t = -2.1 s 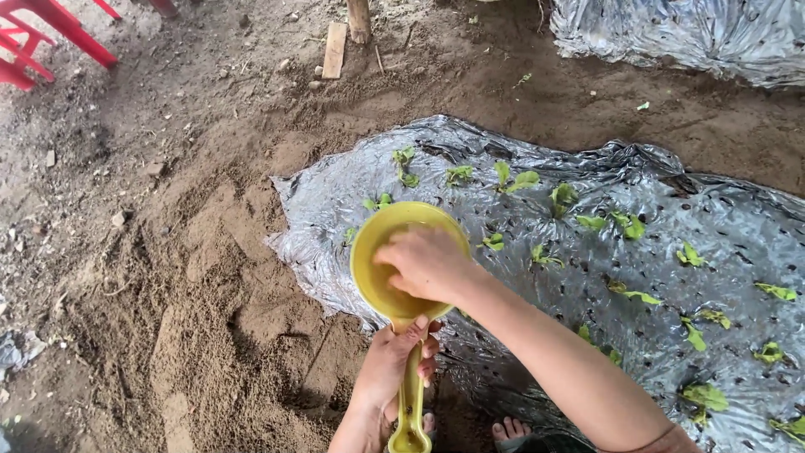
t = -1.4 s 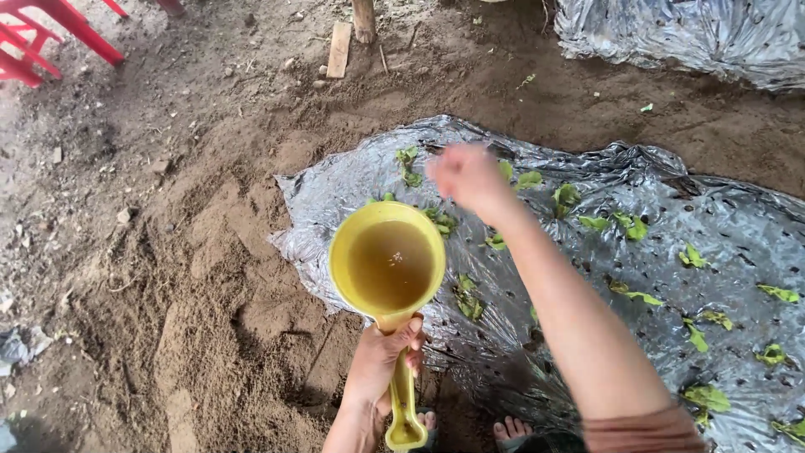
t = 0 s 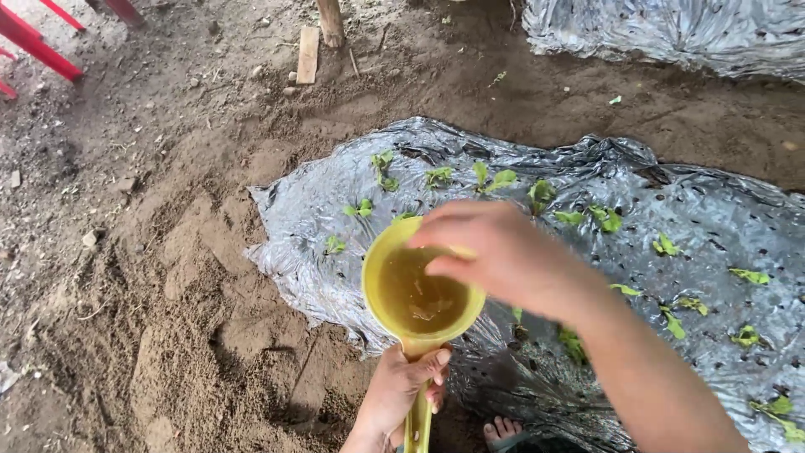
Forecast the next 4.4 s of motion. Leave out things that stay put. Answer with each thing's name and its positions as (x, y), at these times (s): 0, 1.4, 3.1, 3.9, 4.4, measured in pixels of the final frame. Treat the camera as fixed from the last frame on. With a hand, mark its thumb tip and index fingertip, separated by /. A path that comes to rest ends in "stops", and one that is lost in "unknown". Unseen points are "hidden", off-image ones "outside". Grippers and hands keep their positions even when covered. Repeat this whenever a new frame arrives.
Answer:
yellow plastic water ladle: (423, 299) (418, 298) (452, 297) (461, 294) (442, 297)
left hand: (448, 355)/(448, 365) (442, 349)/(443, 358) (486, 340)/(471, 359) (493, 343)/(480, 362) (475, 339)/(462, 363)
right hand: (436, 269)/(416, 251) (517, 188)/(519, 201) (375, 181)/(371, 178) (353, 169)/(352, 162) (394, 245)/(391, 238)

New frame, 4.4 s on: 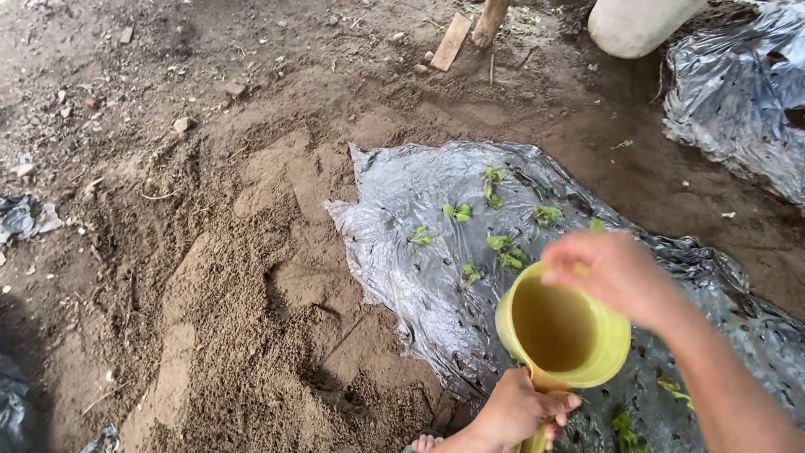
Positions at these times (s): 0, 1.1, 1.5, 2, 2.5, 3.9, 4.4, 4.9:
yellow plastic water ladle: (560, 342) (427, 291) (479, 305) (540, 324) (599, 355) (606, 359) (611, 356) (600, 353)
left hand: (583, 399)/(563, 417) (451, 333)/(452, 340) (493, 358)/(492, 366) (555, 387)/(545, 388) (607, 422)/(594, 427) (604, 421)/(592, 426) (609, 423)/(604, 428) (601, 415)/(593, 420)
right hand: (548, 275)/(543, 266) (546, 266)/(549, 245) (497, 305)/(491, 306) (710, 290)/(705, 281) (707, 342)/(698, 317) (666, 369)/(657, 356) (724, 381)/(705, 360) outside

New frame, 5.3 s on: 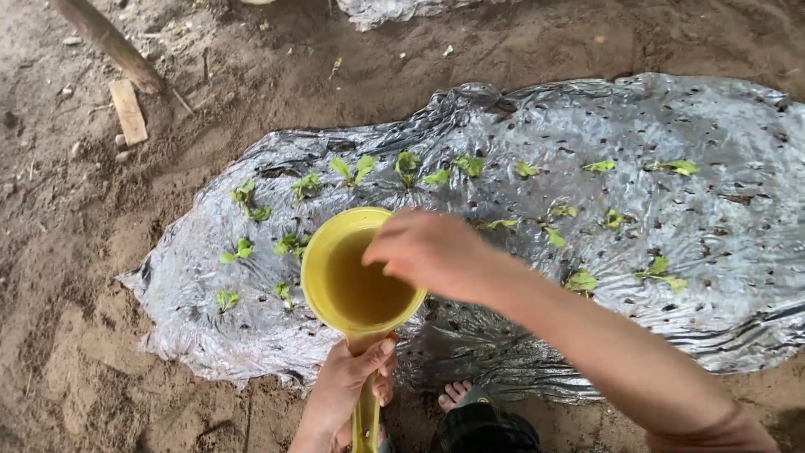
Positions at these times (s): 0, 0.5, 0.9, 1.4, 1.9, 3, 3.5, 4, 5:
yellow plastic water ladle: (364, 296) (359, 292) (346, 294) (394, 294) (399, 294) (412, 287) (403, 288) (423, 286) (424, 283)
left hand: (392, 342)/(396, 349) (386, 343)/(392, 348) (373, 343)/(380, 348) (415, 351)/(417, 360) (416, 352)/(420, 357) (426, 343)/(430, 349) (423, 338)/(425, 342) (441, 339)/(434, 352) (436, 338)/(438, 341)
right hand: (397, 266)/(380, 260) (471, 245)/(473, 231) (574, 243)/(558, 221) (420, 295)/(414, 300) (634, 174)/(633, 179) (471, 258)/(468, 268) (686, 240)/(678, 210) (441, 280)/(440, 282) (541, 234)/(528, 211)

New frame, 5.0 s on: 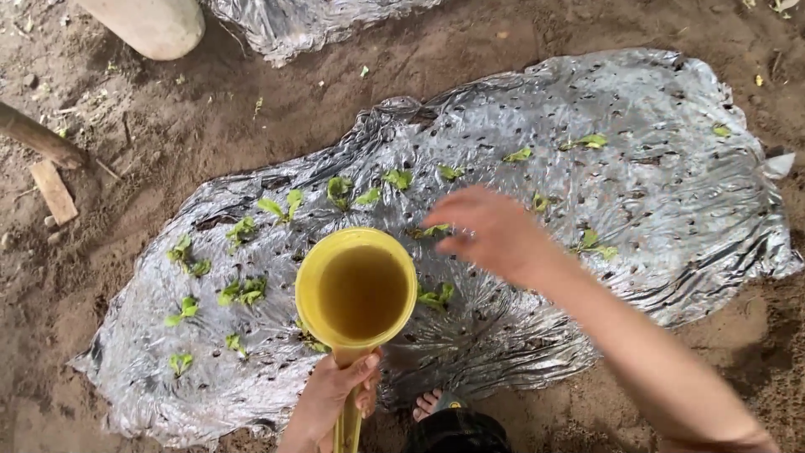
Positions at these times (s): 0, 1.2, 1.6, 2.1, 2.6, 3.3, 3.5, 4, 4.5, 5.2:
yellow plastic water ladle: (356, 310) (350, 314) (361, 314) (360, 313) (354, 312) (342, 313) (332, 313) (323, 322) (334, 322) (327, 319)
left hand: (374, 362)/(379, 363) (371, 360)/(374, 364) (381, 363)/(384, 369) (377, 368)/(381, 372) (373, 364)/(378, 365) (365, 369)/(367, 376) (355, 369)/(365, 373) (345, 374)/(352, 382) (356, 370)/(359, 384) (348, 373)/(358, 372)
right hand: (439, 244)/(426, 225) (573, 235)/(561, 216) (382, 304)/(384, 306) (417, 233)/(411, 242) (642, 146)/(656, 103) (346, 303)/(326, 298) (322, 277)/(299, 281) (452, 197)/(438, 163) (343, 310)/(351, 310) (482, 173)/(471, 170)

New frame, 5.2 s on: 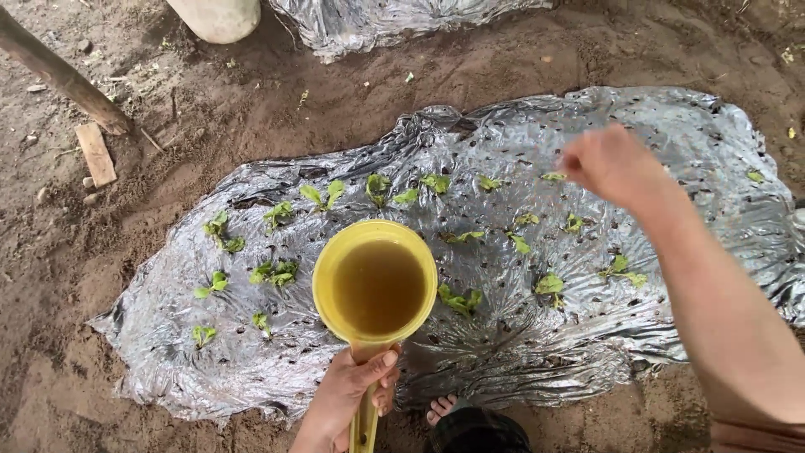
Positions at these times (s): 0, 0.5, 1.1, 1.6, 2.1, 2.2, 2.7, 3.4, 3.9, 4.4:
yellow plastic water ladle: (374, 305) (362, 309) (236, 353) (177, 404) (245, 363) (261, 353) (294, 330) (276, 317) (307, 312) (296, 313)
left hand: (391, 359)/(398, 360) (390, 358)/(395, 365) (282, 398)/(291, 399) (229, 439)/(247, 424) (288, 404)/(289, 405) (300, 391)/(299, 399) (331, 361)/(325, 384) (321, 341)/(319, 358) (347, 339)/(344, 365) (334, 335)/(330, 351)
right hand: (550, 180)/(539, 176) (375, 270)/(374, 266) (134, 294)/(111, 289) (186, 258)/(169, 248) (223, 364)/(229, 364) (194, 355)/(188, 357) (15, 315)/outside (292, 311)/(277, 314) (187, 287)/(183, 284) (51, 292)/(10, 296)

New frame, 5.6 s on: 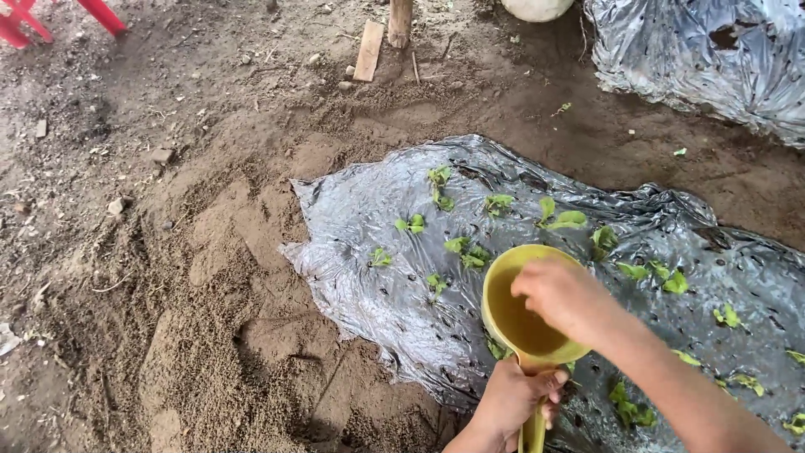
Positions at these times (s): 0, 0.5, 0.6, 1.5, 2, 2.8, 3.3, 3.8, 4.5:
yellow plastic water ladle: (540, 325) (541, 329) (543, 330) (556, 336) (544, 331) (548, 333) (552, 336) (548, 337) (536, 336)
left hand: (570, 375)/(558, 392) (571, 378)/(557, 391) (570, 382)/(551, 397) (576, 387)/(557, 402) (569, 386)/(550, 397) (572, 386)/(553, 403) (574, 390)/(563, 402) (570, 388)/(550, 399) (559, 388)/(545, 398)
right hand: (528, 303)/(520, 296) (498, 246)/(512, 243) (432, 251)/(427, 240) (586, 285)/(564, 267) (569, 214)/(568, 212) (508, 227)/(505, 220) (540, 331)/(528, 318) (489, 196)/(480, 183) (544, 327)/(523, 319)

